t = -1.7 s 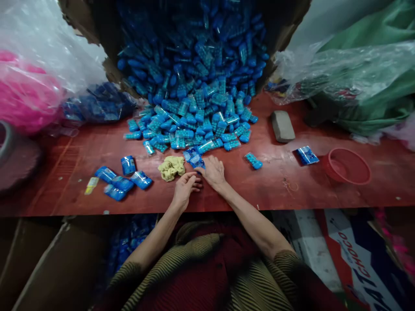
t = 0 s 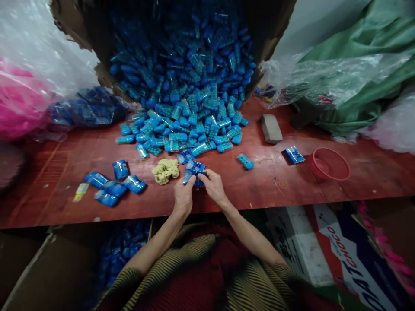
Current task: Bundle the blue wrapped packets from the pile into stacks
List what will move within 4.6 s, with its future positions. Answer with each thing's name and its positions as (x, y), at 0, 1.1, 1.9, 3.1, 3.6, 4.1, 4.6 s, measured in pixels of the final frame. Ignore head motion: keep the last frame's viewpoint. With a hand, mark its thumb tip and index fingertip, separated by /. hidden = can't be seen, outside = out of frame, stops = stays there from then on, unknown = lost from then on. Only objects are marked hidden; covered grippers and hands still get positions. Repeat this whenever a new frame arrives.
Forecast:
small blue plastic bottle: (245, 162) (245, 162) (240, 161) (214, 183) stops
blue printed wrapper sleeve: (191, 175) (199, 177) (199, 181) (200, 181) (202, 183) (201, 182) (198, 183)
left hand: (196, 176)/(194, 176) (197, 176)/(196, 181) (193, 181)/(197, 185) (193, 180)/(198, 184) (196, 178)/(198, 180) (196, 177)/(198, 179) (196, 178)/(195, 178)
right hand: (198, 174)/(197, 178) (207, 178)/(206, 166) (237, 165)/(237, 159) (212, 188)/(207, 177) (213, 190)/(206, 182) stops

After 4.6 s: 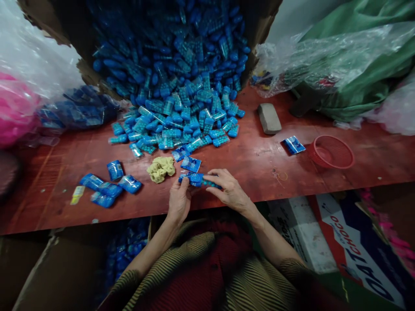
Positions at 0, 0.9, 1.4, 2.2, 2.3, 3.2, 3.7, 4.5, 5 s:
small blue plastic bottle: (207, 181) (202, 184) (202, 183) (196, 187) (196, 189) (200, 192) (199, 189) (200, 186) (197, 185)
left hand: (190, 176)/(189, 175) (197, 177)/(195, 176) (199, 178)/(199, 181) (193, 180)/(198, 177) (194, 182)/(198, 179) (202, 186)/(206, 180) (202, 183)/(206, 181) (202, 183)/(209, 181) (196, 181)/(195, 182)
right hand: (207, 188)/(200, 178) (204, 188)/(203, 180) (201, 186)/(201, 179) (198, 197)/(200, 173) (198, 202)/(198, 172) (202, 201)/(197, 173) (202, 196)/(199, 172) (205, 188)/(201, 174) (201, 189)/(200, 173)

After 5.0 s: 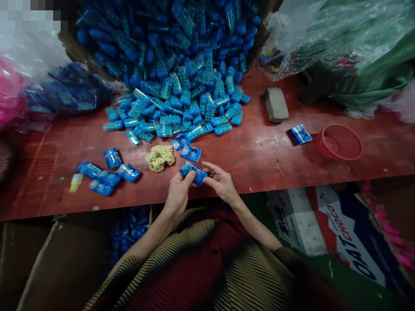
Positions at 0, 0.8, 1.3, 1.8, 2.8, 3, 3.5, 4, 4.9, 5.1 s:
left hand: (197, 171)/(195, 171) (199, 170)/(197, 166) (190, 165)/(191, 160) (188, 164)/(185, 171) (190, 162)/(185, 172) stops
right hand: (202, 179)/(200, 162) (203, 179)/(201, 162) (202, 177)/(203, 163) (200, 179)/(202, 165) (201, 179)/(204, 164) (201, 179)/(205, 165) (203, 177)/(206, 169) (203, 178)/(206, 170) (201, 184)/(201, 171) (202, 185)/(200, 170)

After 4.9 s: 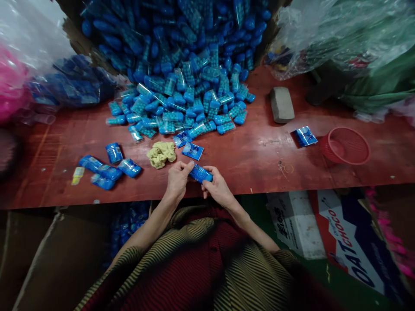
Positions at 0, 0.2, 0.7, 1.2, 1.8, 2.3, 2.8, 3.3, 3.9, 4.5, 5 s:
left hand: (196, 162)/(188, 171) (193, 161)/(185, 169) (197, 165)/(192, 166) (198, 165)/(195, 166) (200, 168)/(201, 166) (202, 169)/(202, 169) (200, 167)/(202, 171) (198, 168)/(197, 167) (198, 168)/(197, 163) (194, 164)/(194, 161) (195, 165)/(195, 161)
right hand: (202, 182)/(202, 169) (202, 184)/(201, 168) (202, 180)/(204, 173) (203, 179)/(206, 166) (203, 181)/(206, 162) (203, 182)/(203, 164) (207, 174)/(200, 167) (204, 177)/(201, 167) (209, 172)/(206, 170) (207, 174)/(205, 174) (207, 174)/(206, 172)

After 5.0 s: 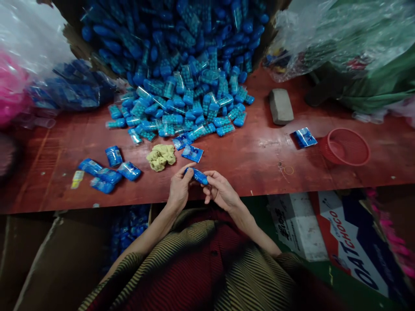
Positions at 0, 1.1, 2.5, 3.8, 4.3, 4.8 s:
left hand: (195, 168)/(195, 164) (196, 168)/(194, 170) (201, 177)/(203, 166) (203, 177)/(205, 175) (199, 170)/(200, 166) (200, 174)/(194, 175)
right hand: (207, 177)/(206, 175) (207, 177)/(205, 174) (205, 184)/(203, 162) (201, 188)/(202, 168) (198, 188)/(199, 170) (204, 180)/(200, 177)

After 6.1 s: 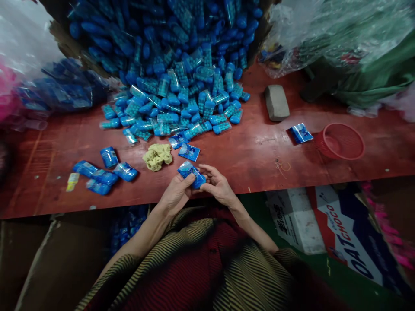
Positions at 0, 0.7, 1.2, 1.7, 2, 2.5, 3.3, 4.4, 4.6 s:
left hand: (199, 175)/(200, 172) (203, 177)/(203, 174) (200, 175)/(201, 175) (201, 177)/(203, 175) (204, 177)/(207, 178) (203, 176)/(205, 177) (195, 173)/(193, 168) (205, 180)/(197, 167) (202, 175)/(199, 172)
right hand: (198, 187)/(197, 166) (198, 189)/(197, 167) (197, 187)/(193, 169) (198, 185)/(196, 170) (201, 183)/(198, 172) (200, 183)/(198, 174) (205, 182)/(198, 173) (207, 174)/(206, 177) (208, 171)/(205, 174)

